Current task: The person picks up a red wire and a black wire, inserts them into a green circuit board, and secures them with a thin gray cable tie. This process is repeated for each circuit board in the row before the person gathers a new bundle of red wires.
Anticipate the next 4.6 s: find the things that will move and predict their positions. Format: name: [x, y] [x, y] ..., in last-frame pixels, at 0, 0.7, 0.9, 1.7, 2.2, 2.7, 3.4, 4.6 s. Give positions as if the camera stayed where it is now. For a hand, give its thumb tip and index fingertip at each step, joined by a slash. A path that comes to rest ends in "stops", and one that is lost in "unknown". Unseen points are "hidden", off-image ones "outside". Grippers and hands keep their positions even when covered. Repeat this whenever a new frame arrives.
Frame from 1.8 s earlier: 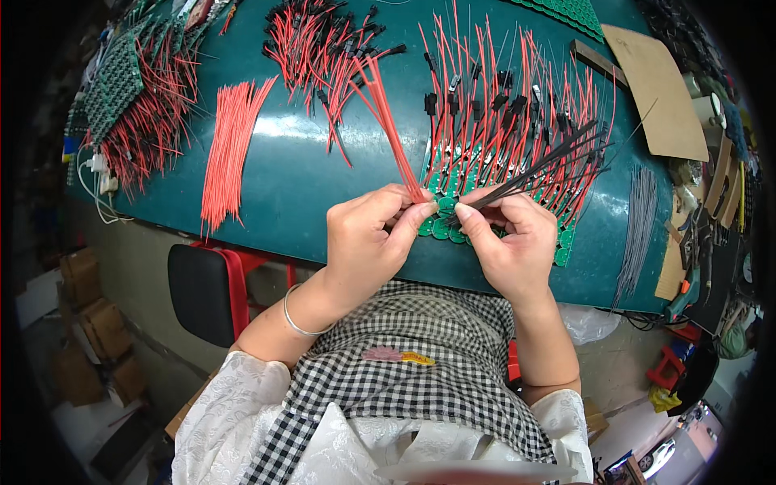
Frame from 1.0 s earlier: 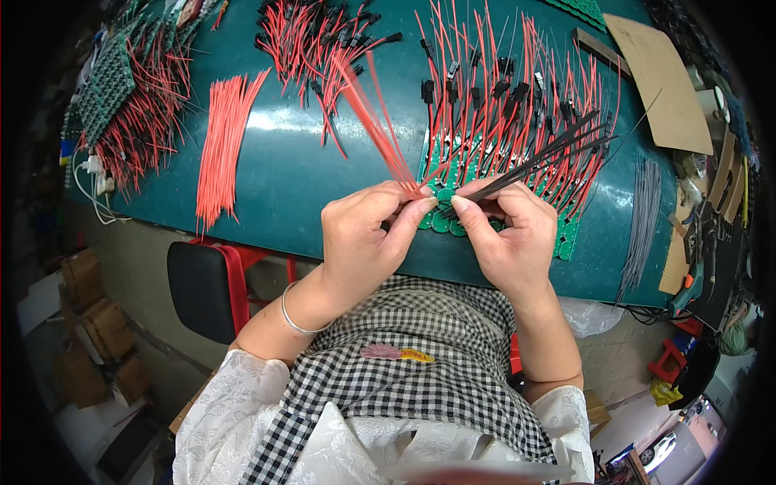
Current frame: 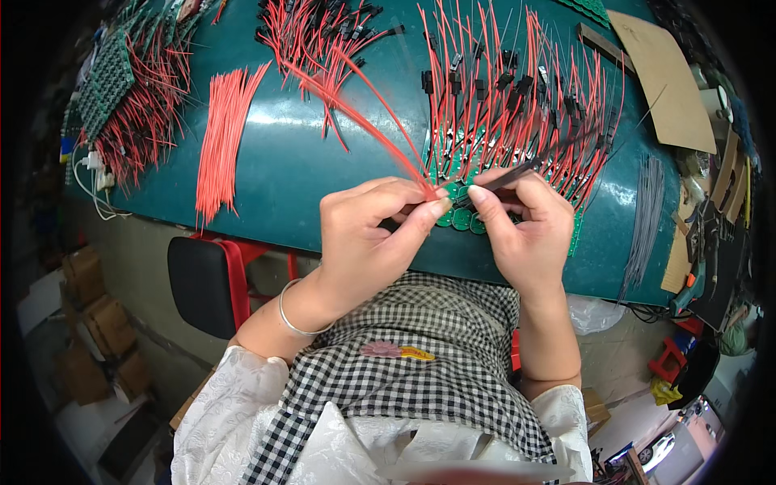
bunch of red wires: [367, 125] [411, 111] [413, 112] [456, 108] [435, 107] [425, 118] [434, 123] [455, 118]
bunch of black wires: [540, 159] [551, 163] [509, 135] [571, 176] [567, 169] [578, 179] [590, 199] [586, 190]
left hand: [435, 201]/[436, 190] [446, 194]/[441, 188] [447, 194]/[440, 189] [445, 195]/[445, 182] [454, 198]/[455, 185] [464, 200]/[459, 192] [461, 198]/[454, 193] [458, 195]/[465, 167]
right hand: [477, 189]/[483, 180] [478, 192]/[482, 183] [472, 193]/[476, 167] [498, 201]/[500, 194] [497, 198]/[500, 191] [508, 205]/[515, 201] [514, 209]/[518, 200] [519, 203]/[522, 197]

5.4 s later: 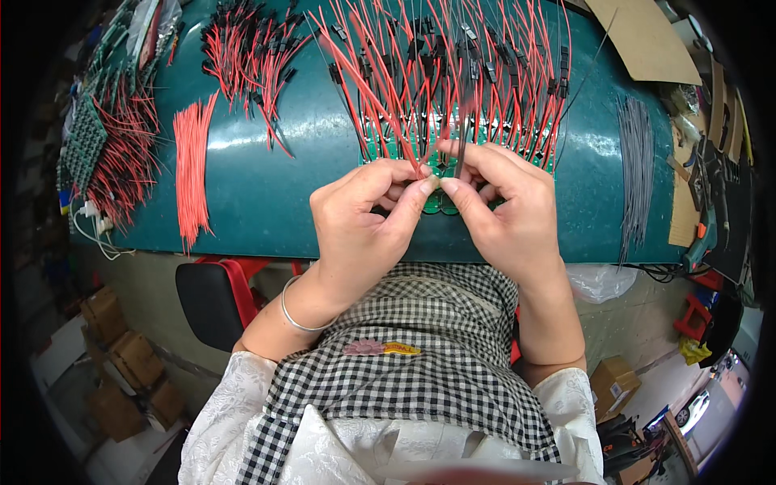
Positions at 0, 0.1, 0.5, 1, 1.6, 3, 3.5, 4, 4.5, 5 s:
bunch of red wires: [383, 104] [385, 103] [393, 102] [419, 97] [408, 99] [387, 165] [418, 110] [417, 108] [413, 120] [434, 102]
bunch of black wires: [464, 112] [491, 119] [566, 158] [560, 142] [511, 121] [576, 148] [577, 146] [512, 115] [579, 131] [555, 132]
left hand: [426, 178]/[422, 170] [428, 176]/[426, 169] [431, 174]/[427, 168] [427, 173]/[428, 152] [441, 176]/[441, 167] [455, 184]/[455, 172] [472, 179]/[470, 172] [473, 182]/[469, 174] [473, 179]/[468, 173] [461, 176]/[463, 148]
right hand: [456, 178]/[454, 164] [463, 181]/[462, 164] [486, 187]/[489, 178] [485, 178]/[488, 173] [470, 178]/[474, 170] [505, 177]/[508, 178] [508, 174]/[513, 176] [499, 174]/[495, 158] [521, 178]/[519, 168] [519, 171]/[522, 173]

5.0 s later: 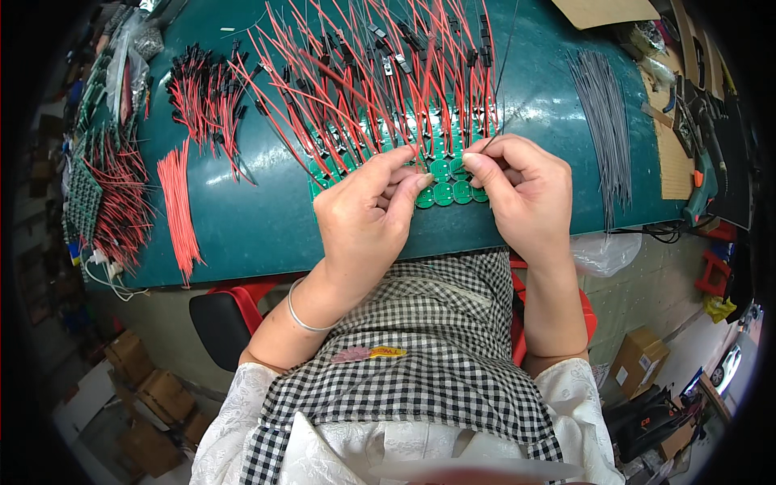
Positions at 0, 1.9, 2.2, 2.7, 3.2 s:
bunch of red wires: [371, 108] [439, 95] hidden hidden hidden
left hand: [414, 173]/[409, 145] [439, 169]/[430, 146] [416, 164]/[411, 132] [188, 215]/[168, 223] [181, 225]/[178, 230]
right hand: [471, 155]/[475, 157] [472, 160]/[459, 146] [575, 130]/[574, 115] [628, 147]/[636, 140] [640, 158]/[640, 155]

